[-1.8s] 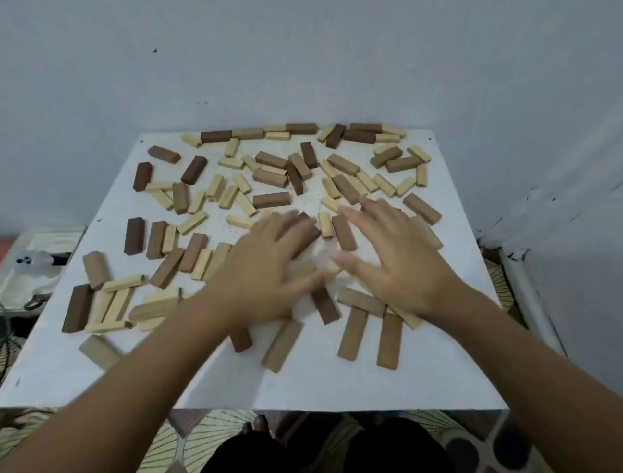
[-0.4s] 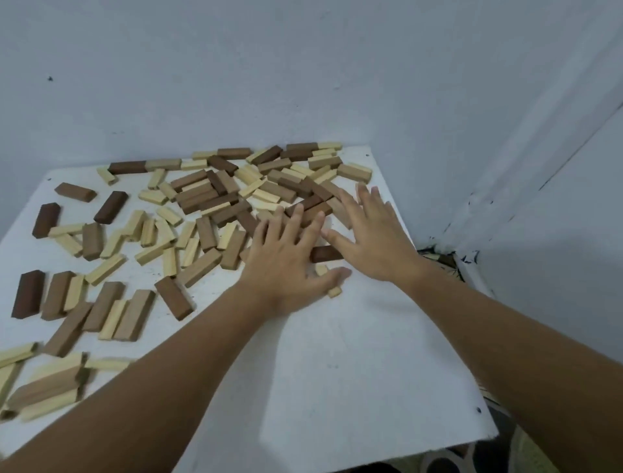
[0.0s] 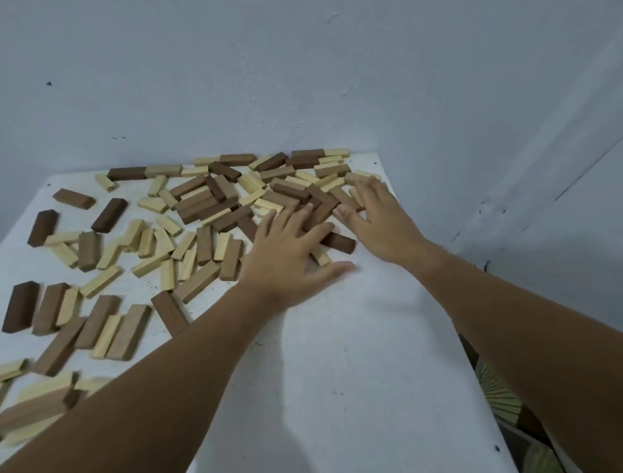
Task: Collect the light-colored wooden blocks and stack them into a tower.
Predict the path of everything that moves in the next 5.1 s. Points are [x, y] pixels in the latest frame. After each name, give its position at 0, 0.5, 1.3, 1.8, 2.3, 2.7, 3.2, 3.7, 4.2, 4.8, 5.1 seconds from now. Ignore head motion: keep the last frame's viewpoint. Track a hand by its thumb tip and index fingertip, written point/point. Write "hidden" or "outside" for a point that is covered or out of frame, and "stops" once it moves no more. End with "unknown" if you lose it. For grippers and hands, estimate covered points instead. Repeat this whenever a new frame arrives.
heap of light and dark wooden blocks: [214, 224] [187, 237] [169, 252] [176, 247] [201, 219] [221, 211] [221, 206] [222, 201] [219, 205] [227, 202] [227, 201]
left hand: [343, 257]/[328, 225] [266, 275]/[259, 246] [77, 327]/[57, 287] [80, 338]/[66, 305] [72, 266]/[46, 256] [101, 210]/[94, 204] [137, 277]/[132, 256] [112, 199]/[124, 211] [128, 261]/[104, 237] [154, 267]/[140, 249] [162, 261]/[158, 240]
right hand: [341, 204]/[349, 185] [279, 277]/[273, 242] [141, 361]/[127, 308] [91, 394]/[80, 334] [157, 289]/[154, 260] [156, 282]/[154, 248] [173, 269]/[162, 247] [173, 215]/[177, 190] [167, 290]/[179, 252] [191, 253]/[196, 236] [184, 258]/[201, 252]

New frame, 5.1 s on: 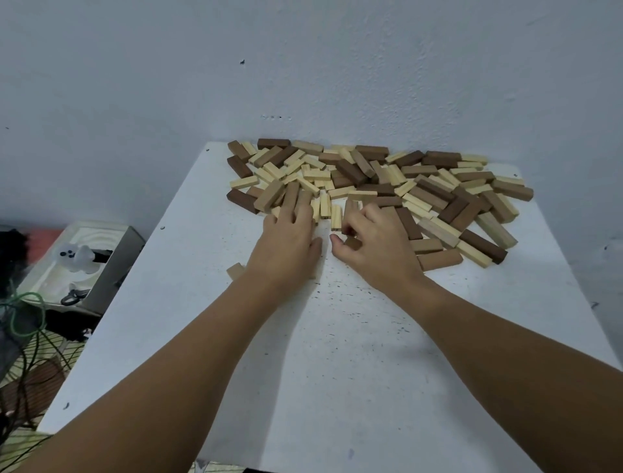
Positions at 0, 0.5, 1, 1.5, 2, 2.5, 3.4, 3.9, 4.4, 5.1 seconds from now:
light wooden block: hidden [380, 227] [380, 227] [380, 227] [380, 227] [380, 227] [380, 227] [380, 227] [380, 227] [371, 237]
left hand: [311, 235]/[309, 215] [307, 141]/[292, 144] [266, 281]/[261, 250] [276, 302]/[272, 249] [298, 226]/[286, 191] [371, 242]/[367, 216] [383, 232]/[382, 216] [389, 233]/[380, 214] [386, 236]/[374, 215] [343, 246]/[320, 209]
right hand: [335, 236]/[349, 234] [344, 144]/[359, 141] [273, 298]/[277, 259] [294, 276]/[298, 246] [312, 214]/[324, 178] [389, 239]/[397, 212] [422, 239]/[434, 215] [431, 226]/[437, 206] [425, 239]/[422, 218] [376, 254]/[374, 237]

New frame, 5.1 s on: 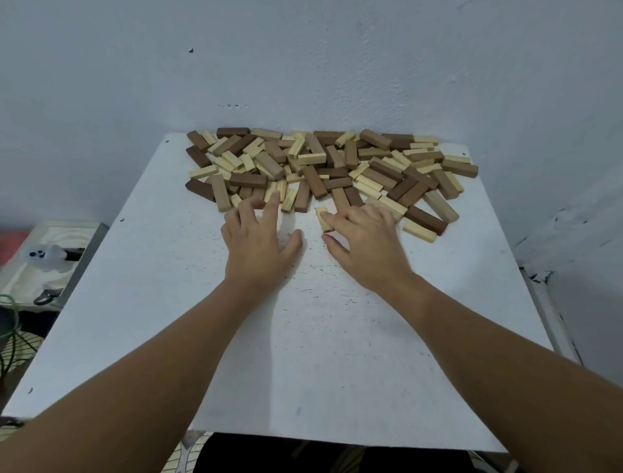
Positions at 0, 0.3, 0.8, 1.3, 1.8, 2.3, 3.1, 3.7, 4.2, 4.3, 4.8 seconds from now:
light wooden block: [324, 218] [317, 220] [308, 230] stops
light wooden block: [289, 198] [289, 213] [297, 228] stops
light wooden block: [281, 190] [281, 190] [281, 190] [282, 191] [282, 223] [288, 233] stops
left hand: [297, 228]/[274, 194] [284, 231]/[285, 228] [293, 244]/[298, 237] [276, 208]/[281, 184] [273, 238]/[284, 227] [290, 248]/[282, 224] [289, 251]/[285, 223] [293, 252]/[289, 220] [295, 251]/[294, 218] stops
right hand: [328, 234]/[326, 218] [320, 233]/[318, 232] [307, 243]/[308, 233] [308, 244]/[309, 223] [307, 245]/[311, 218] [308, 248]/[315, 212] [308, 245]/[319, 197] [304, 246]/[310, 194] [298, 249]/[304, 213] [298, 249]/[304, 214] [294, 248]/[298, 213]

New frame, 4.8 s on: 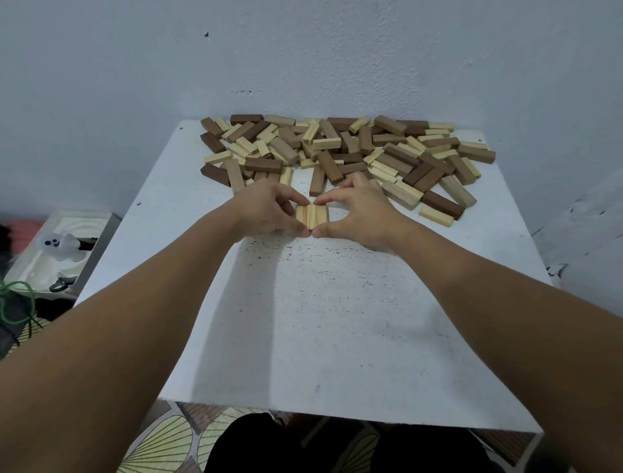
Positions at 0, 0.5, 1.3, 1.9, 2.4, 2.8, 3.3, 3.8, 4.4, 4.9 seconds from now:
light wooden block: [322, 216] [311, 234] [288, 288] [289, 288] [288, 287] [288, 288] [289, 289] [284, 286] stops
light wooden block: [311, 216] [299, 235] [273, 291] stops
light wooden block: [302, 216] [289, 234] [260, 290] stops
left hand: [311, 233]/[311, 205] [300, 249]/[301, 219] [268, 309]/[275, 272] [268, 316]/[276, 273] [261, 311]/[266, 276] [262, 315]/[265, 278] [261, 318]/[266, 277] [322, 218]/[316, 218] [417, 208]/[415, 195] [412, 203]/[414, 183]
right hand: [310, 231]/[312, 197] [293, 248]/[299, 217] [268, 309]/[274, 268] [272, 312]/[278, 268] [269, 311]/[279, 268] [269, 311]/[279, 268] [268, 313]/[281, 264] [347, 219]/[344, 210] [442, 225]/[439, 213] [425, 214]/[430, 210]

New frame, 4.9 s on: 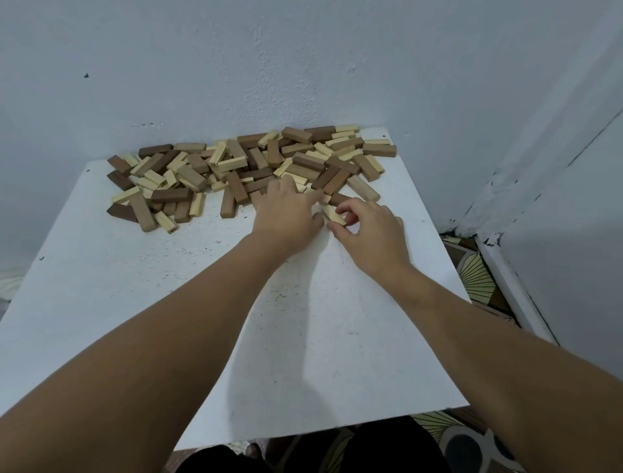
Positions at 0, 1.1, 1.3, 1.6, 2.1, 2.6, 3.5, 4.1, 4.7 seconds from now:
light wooden block: [334, 216] [322, 225] [321, 225] [322, 227] [318, 226] [314, 225] [311, 228] [306, 236] [308, 287]
light wooden block: hidden [312, 231] [314, 229] [313, 232] [309, 224] [305, 222] [300, 228] [310, 242] [309, 296]
light wooden block: [291, 186] [291, 186] [291, 186] [291, 186] [291, 186] [304, 196] [323, 225] [302, 227] [306, 274]
left hand: [319, 208]/[320, 189] [322, 240]/[317, 233] [317, 242]/[313, 237] [325, 239]/[319, 222] [319, 237]/[315, 225] [315, 235]/[310, 224] [335, 234]/[297, 207] [307, 257]/[300, 214] [299, 311]/[302, 259]
right hand: [330, 218]/[337, 212] [332, 221]/[326, 214] [327, 225]/[327, 216] [329, 218]/[327, 216] [321, 190]/[301, 186] [321, 198]/[316, 200] [332, 224]/[325, 197] [316, 238]/[306, 210] [319, 294]/[312, 259]

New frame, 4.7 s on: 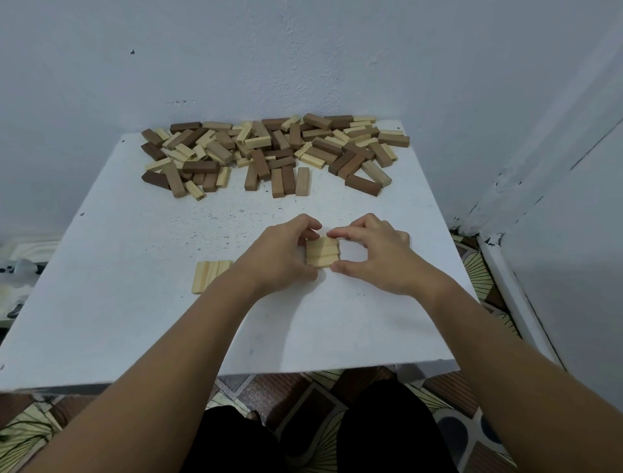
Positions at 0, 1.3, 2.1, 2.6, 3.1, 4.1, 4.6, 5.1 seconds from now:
light wooden block: [322, 252] [326, 269] stops
light wooden block: [322, 261] [328, 280] stops
light wooden block: [321, 242] [324, 259] stops
left hand: [313, 272]/[319, 228] [293, 219]/[298, 199] [296, 220]/[299, 208] [314, 292]/[302, 254] [317, 286]/[311, 252] [314, 285]/[306, 270] [316, 289]/[304, 262] [315, 288]/[309, 257]
right hand: [332, 258]/[328, 229] [345, 224]/[341, 204] [362, 223]/[351, 203] [345, 282]/[343, 242] [340, 285]/[337, 248] stops

